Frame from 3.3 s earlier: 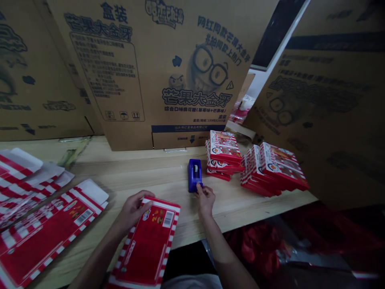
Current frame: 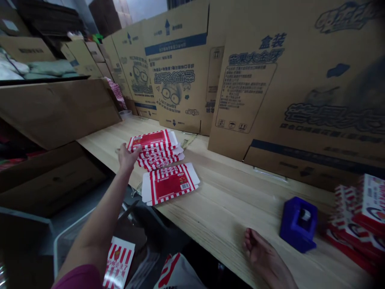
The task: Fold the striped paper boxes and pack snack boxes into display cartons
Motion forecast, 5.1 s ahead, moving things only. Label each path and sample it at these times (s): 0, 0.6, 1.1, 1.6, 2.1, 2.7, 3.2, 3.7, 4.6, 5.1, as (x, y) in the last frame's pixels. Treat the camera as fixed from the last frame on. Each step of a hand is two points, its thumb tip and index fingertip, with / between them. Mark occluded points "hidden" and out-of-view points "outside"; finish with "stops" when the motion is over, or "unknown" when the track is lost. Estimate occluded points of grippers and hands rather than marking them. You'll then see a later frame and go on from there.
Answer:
red and white striped paper box: (170, 184) (170, 184) (172, 184) (208, 200) (240, 237) (243, 248) (238, 265) (237, 265) (241, 265) (241, 267)
left hand: (141, 148)/(130, 144) (172, 178)/(167, 159) (173, 200)/(175, 171) (205, 218)/(202, 182) (234, 215)/(232, 214) (233, 234)/(229, 234) (233, 227)/(231, 207) (230, 213)/(230, 208) (238, 207)/(226, 215) (232, 218)/(234, 220)
right hand: (249, 232)/(250, 230) (244, 237)/(244, 236) (245, 238)/(243, 237) (222, 223)/(222, 204) (258, 229)/(252, 220) (263, 236)/(257, 229) (260, 236)/(263, 220) (262, 231)/(261, 219) (254, 219)/(256, 229) (258, 233)/(255, 223)

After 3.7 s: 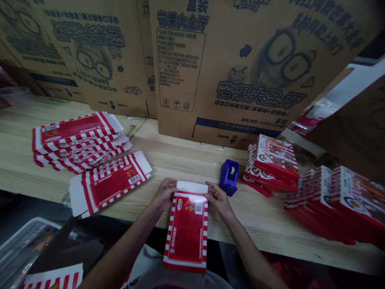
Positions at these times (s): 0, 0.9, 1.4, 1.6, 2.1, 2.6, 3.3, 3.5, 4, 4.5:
red and white striped paper box: (188, 229) (191, 228) (190, 229) (191, 229) (190, 232) (189, 237) (189, 229) (175, 217) stops
left hand: (180, 189)/(180, 184) (186, 181)/(176, 192) (181, 193)/(184, 194) (183, 190)/(183, 192) (181, 194)/(181, 197) (181, 203)/(181, 207) (180, 193)/(179, 188) (176, 179)/(175, 173) (214, 202)/(222, 185) (219, 199)/(226, 181)
right hand: (205, 194)/(205, 184) (199, 187)/(201, 194) (201, 197)/(200, 190) (202, 194)/(205, 194) (202, 197)/(206, 199) (203, 207)/(202, 208) (233, 182)/(232, 184) (233, 182)/(232, 184) (233, 181)/(232, 185) (233, 189)/(231, 191)

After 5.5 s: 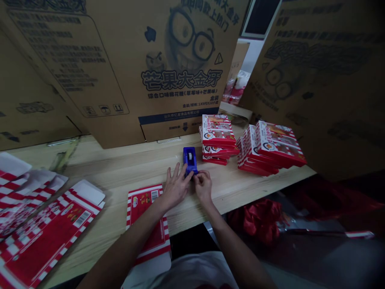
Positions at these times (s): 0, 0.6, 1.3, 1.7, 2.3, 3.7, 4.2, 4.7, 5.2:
red and white striped paper box: (147, 229) (147, 229) (147, 229) (151, 236) (135, 246) (135, 249) outside outside outside
red and white striped paper box: (47, 238) (47, 238) (47, 238) (47, 238) (47, 238) (47, 238) (47, 238) (40, 241) (46, 241)
left hand: (186, 189)/(193, 172) (187, 188)/(193, 172) (157, 185)/(153, 172) (148, 204)/(139, 198) (143, 195)/(145, 192) (122, 217)/(127, 206) outside (56, 248)/(25, 219) (74, 243)/(57, 212)
right hand: (196, 176)/(195, 179) (198, 176)/(196, 179) (200, 186)/(201, 188) (174, 187)/(176, 189) (150, 198)/(155, 196) (144, 199)/(146, 199) (162, 192)/(164, 192) (158, 203)/(162, 203) (155, 213)/(159, 215)

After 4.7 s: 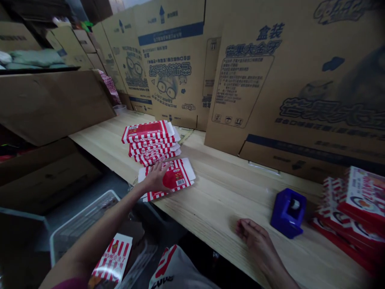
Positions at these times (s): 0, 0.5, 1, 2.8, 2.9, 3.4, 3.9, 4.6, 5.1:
red and white striped paper box: (167, 178) (165, 180) (169, 180) (233, 221) (231, 227) (232, 251) (231, 252) (237, 254) (237, 255)
left hand: (169, 188)/(168, 163) (170, 192)/(172, 168) (171, 192)/(174, 166) (221, 192)/(221, 192) (222, 193)/(222, 186) (224, 210)/(224, 204) (225, 207)/(226, 207) (228, 206)/(223, 217) (228, 205)/(229, 211)
right hand: (244, 223)/(243, 225) (238, 229)/(236, 233) (233, 227)/(232, 231) (244, 211)/(238, 209) (243, 217)/(237, 213) (254, 221)/(247, 217) (254, 222)/(251, 225) (253, 214)/(247, 226) (253, 217)/(253, 218)

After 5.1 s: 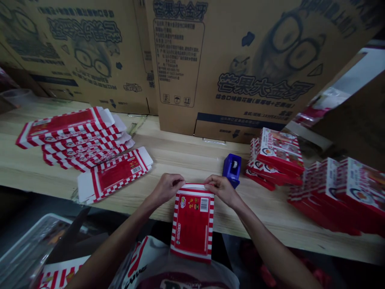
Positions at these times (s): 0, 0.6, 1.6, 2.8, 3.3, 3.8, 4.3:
left hand: (184, 183)/(186, 188) (188, 186)/(187, 191) (188, 198)/(192, 196) (197, 188)/(198, 186) (202, 187)/(202, 185) stops
right hand: (204, 186)/(205, 186) (205, 189)/(209, 193) (238, 176)/(236, 178) (226, 188)/(227, 189) (212, 186)/(213, 187) (208, 189)/(213, 187) (215, 196)/(209, 193)

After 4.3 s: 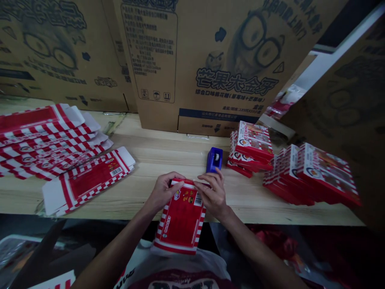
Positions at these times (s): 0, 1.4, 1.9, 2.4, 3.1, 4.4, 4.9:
red and white striped paper box: (181, 217) hidden (19, 119) stops
small roll of clear tape: (217, 158) (217, 158) (217, 158) (218, 156) (216, 156) (175, 217) (142, 227)
right hand: (198, 188)/(192, 186) (181, 183)/(181, 177) (188, 194)/(188, 193) (220, 162)/(216, 152) (221, 159)/(215, 155) (167, 218)/(159, 212) (143, 227)/(128, 224)

